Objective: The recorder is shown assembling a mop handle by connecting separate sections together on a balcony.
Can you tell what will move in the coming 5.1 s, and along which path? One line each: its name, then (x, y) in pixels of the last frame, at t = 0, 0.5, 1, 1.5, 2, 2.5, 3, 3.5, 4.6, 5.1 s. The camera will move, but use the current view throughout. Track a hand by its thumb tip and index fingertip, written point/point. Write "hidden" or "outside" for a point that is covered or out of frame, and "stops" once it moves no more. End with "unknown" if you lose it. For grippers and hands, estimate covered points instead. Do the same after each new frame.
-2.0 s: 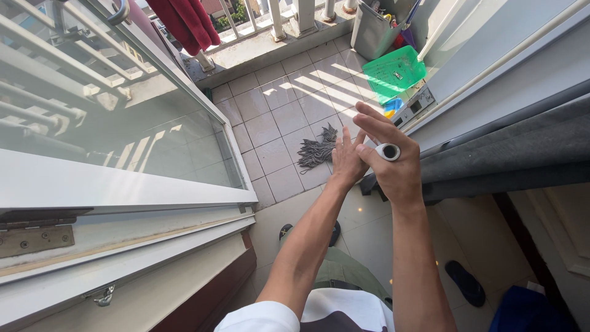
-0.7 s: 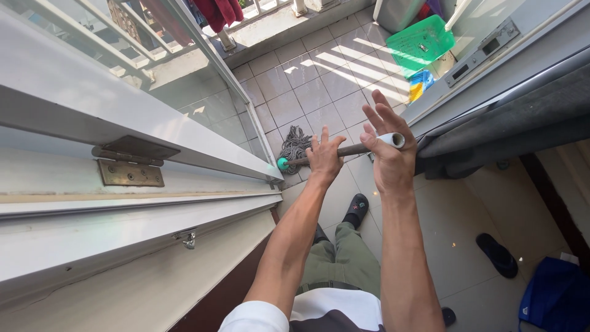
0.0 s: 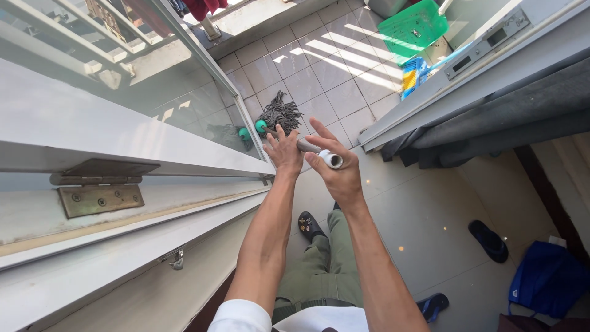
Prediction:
string mop with brown handle: (291, 138) (279, 92) (261, 44) (253, 25) (245, 15) (253, 18) (285, 35) (305, 44) outside outside
left hand: (299, 144)/(296, 132) (292, 104)/(290, 95) (277, 62)/(277, 58) (274, 52)/(264, 38) (280, 39)/(266, 31) (287, 46)/(282, 37) (330, 51)/(322, 45) (336, 64)/(339, 45) (314, 34)/(316, 15) (309, 14)/outside
right hand: (306, 157)/(306, 140) (296, 93)/(293, 77) (278, 33)/(274, 20) (272, 26)/(267, 15) (273, 26)/(270, 17) (279, 15)/outside (309, 10)/outside (313, 23)/(309, 5) outside outside

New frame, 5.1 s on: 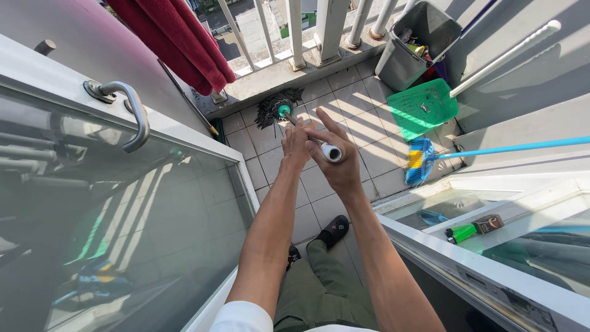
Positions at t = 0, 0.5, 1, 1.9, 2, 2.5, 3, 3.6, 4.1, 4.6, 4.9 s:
string mop with brown handle: (297, 125) (297, 136) (307, 158) (348, 186) (349, 183) (357, 158) (362, 113) (359, 109) (360, 123) (354, 143) (331, 164)
left hand: (315, 144)/(317, 122) (325, 145)/(320, 128) (352, 163)/(346, 150) (365, 199)/(375, 178) (368, 198)/(376, 176) (372, 173)/(379, 155) (367, 140)/(371, 130) (364, 138)/(366, 121) (370, 145)/(370, 137) (377, 158)/(396, 126) (358, 166)/(374, 135)
right hand: (306, 147)/(306, 134) (319, 180)/(307, 150) (336, 204)/(317, 194) (361, 231)/(363, 206) (363, 226)/(368, 202) (376, 190)/(387, 170) (377, 152)/(384, 136) (370, 142)/(382, 125) (394, 156)/(390, 139) (444, 161)/(468, 123) (420, 167)/(445, 129)

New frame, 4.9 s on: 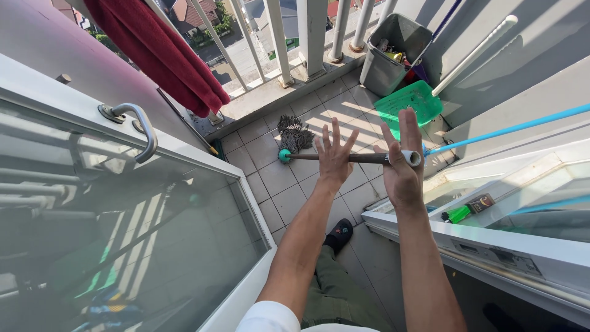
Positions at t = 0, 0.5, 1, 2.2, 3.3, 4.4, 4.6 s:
string mop with brown handle: (320, 157) (291, 194) (288, 222) (348, 169) (402, 144) (316, 259) (305, 268)
left hand: (348, 160)/(357, 129) (322, 188)/(326, 167) (323, 205)/(325, 190) (375, 174)/(381, 146) (420, 158)/(423, 142) (355, 240)/(360, 224) (342, 244)/(348, 229)
right hand: (393, 144)/(412, 111) (350, 175)/(365, 139) (339, 196)/(351, 161) (400, 153)/(414, 128) (429, 141)/(436, 125) (376, 267)/(383, 246) (365, 271)/(368, 247)

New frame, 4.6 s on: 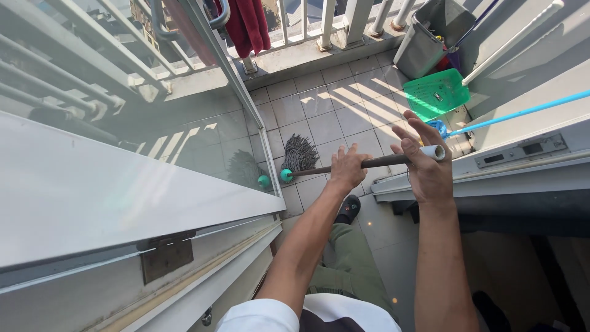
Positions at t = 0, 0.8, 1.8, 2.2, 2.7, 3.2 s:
string mop with brown handle: (334, 169) (370, 176) (443, 180) (416, 195) (359, 227) (334, 253)
left hand: (365, 169)/(372, 157) (387, 171)/(400, 158) (450, 182)/(453, 152) (425, 194)/(439, 164) (382, 218)/(392, 193) (362, 240)/(369, 223)
right hand: (404, 142)/(411, 121) (439, 150)/(450, 127) (495, 170)/(507, 153) (477, 184)/(497, 165) (422, 212)/(444, 191) (398, 245)/(416, 225)

